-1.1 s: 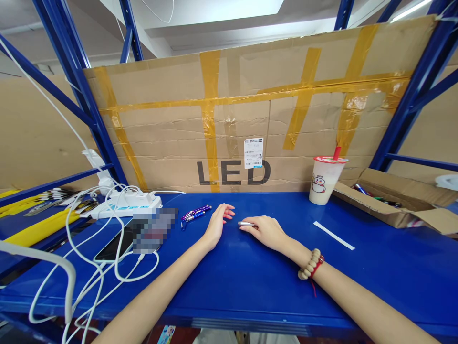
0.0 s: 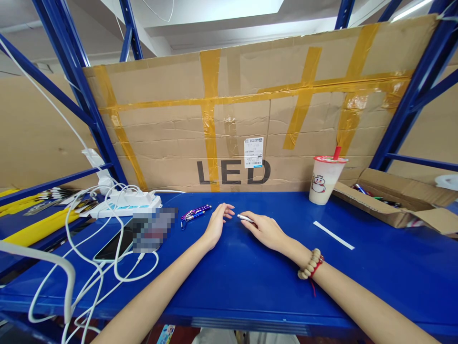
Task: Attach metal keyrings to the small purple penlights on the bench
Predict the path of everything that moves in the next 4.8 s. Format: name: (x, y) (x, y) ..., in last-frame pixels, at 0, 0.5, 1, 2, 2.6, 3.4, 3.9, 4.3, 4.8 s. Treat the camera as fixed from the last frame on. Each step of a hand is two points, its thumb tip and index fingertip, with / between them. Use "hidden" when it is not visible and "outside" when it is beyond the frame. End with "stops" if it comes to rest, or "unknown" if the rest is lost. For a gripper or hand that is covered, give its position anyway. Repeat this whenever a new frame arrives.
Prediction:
right hand: (243, 220)/(239, 218) (239, 228)/(240, 229) (240, 225)/(244, 229) (239, 228)/(242, 231) (239, 228)/(242, 232) (240, 226)/(241, 229) (240, 227)/(243, 230) (243, 221)/(237, 214) (243, 223)/(237, 221)

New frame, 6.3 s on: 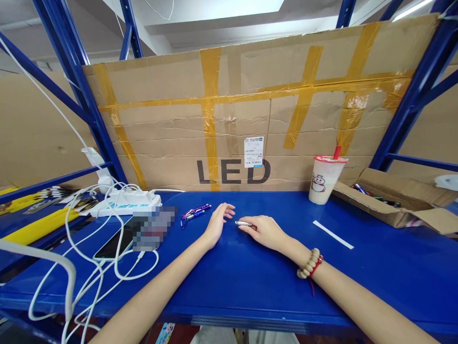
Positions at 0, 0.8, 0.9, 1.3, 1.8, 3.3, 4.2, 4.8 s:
silver penlight: (245, 224) (245, 225) (245, 225) (244, 226) (245, 226) (246, 225) (243, 227) (265, 210)
left hand: (226, 203)/(234, 209) (226, 203)/(235, 209) (225, 203)/(235, 209) (226, 203)/(234, 209) (226, 203)/(235, 209) (226, 203)/(235, 209) (226, 203)/(235, 209) (206, 215)/(205, 208)
right hand: (241, 225)/(239, 228) (240, 225)/(239, 229) (240, 225)/(239, 230) (239, 229)/(238, 230) (239, 228)/(238, 229) (239, 228)/(239, 228) (241, 223)/(242, 231) (271, 211)/(265, 209)

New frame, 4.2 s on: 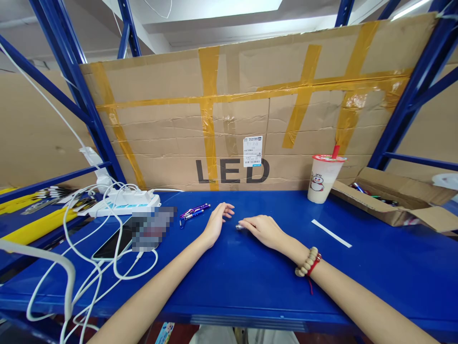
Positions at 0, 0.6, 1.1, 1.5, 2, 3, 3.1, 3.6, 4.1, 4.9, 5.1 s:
silver penlight: (242, 226) (264, 209) (288, 201) stops
blue penlight: (190, 212) (185, 216) (185, 226) (223, 215) (243, 223) (242, 220) (243, 220) (243, 218) (244, 216) (243, 222) (242, 223)
left hand: (225, 202)/(234, 209) (205, 214)/(204, 208) (203, 215)/(205, 211) (227, 214)/(230, 213) (246, 218)/(243, 215) (237, 213)/(236, 212) (239, 213)/(237, 213) (240, 215)/(241, 215) (231, 211)/(234, 212) (225, 205)/(234, 211) (225, 205)/(235, 211)
right hand: (240, 222)/(241, 230) (270, 210)/(264, 208) (294, 208)/(285, 206) (258, 217)/(251, 215) (238, 226)/(239, 232) (242, 223)/(238, 224) (242, 222)/(239, 224) (240, 220)/(237, 222) (241, 219)/(236, 216) (238, 225)/(237, 225) (237, 226)/(238, 227)

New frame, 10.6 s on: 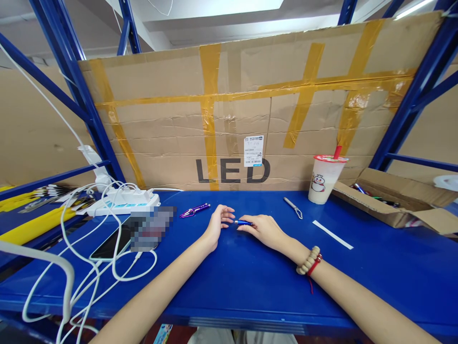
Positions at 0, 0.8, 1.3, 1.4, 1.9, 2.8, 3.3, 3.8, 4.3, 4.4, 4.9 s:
blue penlight: (244, 223) (243, 225) (244, 224) (244, 224) (243, 224) (243, 222) (244, 223) (243, 224) (243, 222) (241, 225) (258, 207)
right hand: (238, 227)/(238, 225) (238, 229)/(240, 229) (238, 228)/(238, 226) (238, 228)/(238, 226) (238, 229)/(237, 227) (239, 225)/(239, 224) (239, 227)/(238, 227) (238, 226)/(238, 226) (240, 223)/(239, 226) (241, 221)/(243, 230) (260, 209)/(256, 205)

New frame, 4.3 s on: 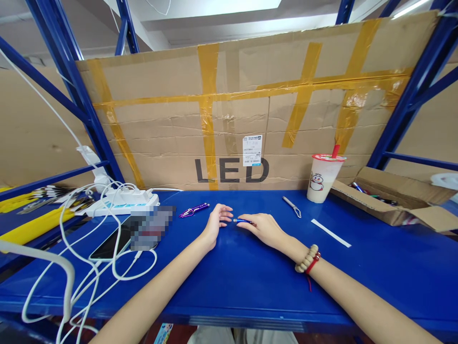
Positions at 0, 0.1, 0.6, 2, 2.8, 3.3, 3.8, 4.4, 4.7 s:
blue penlight: (242, 221) (240, 224) (257, 206) (284, 203) stops
purple penlight: (192, 211) (192, 211) (192, 211) (238, 217) (241, 221) (243, 218) (243, 218) stops
left hand: (225, 205)/(232, 210) (225, 204)/(232, 210) (226, 214)/(229, 212) (239, 220)/(239, 220) (240, 217)/(241, 228) (238, 211)/(239, 222) (238, 214)/(244, 216) (241, 216)/(244, 216) (228, 203)/(232, 205)
right hand: (238, 223)/(238, 225) (240, 220)/(242, 229) (259, 208)/(255, 204) (241, 221)/(240, 225) (242, 221)/(232, 212) (240, 220)/(239, 223) (241, 217)/(244, 225) stops

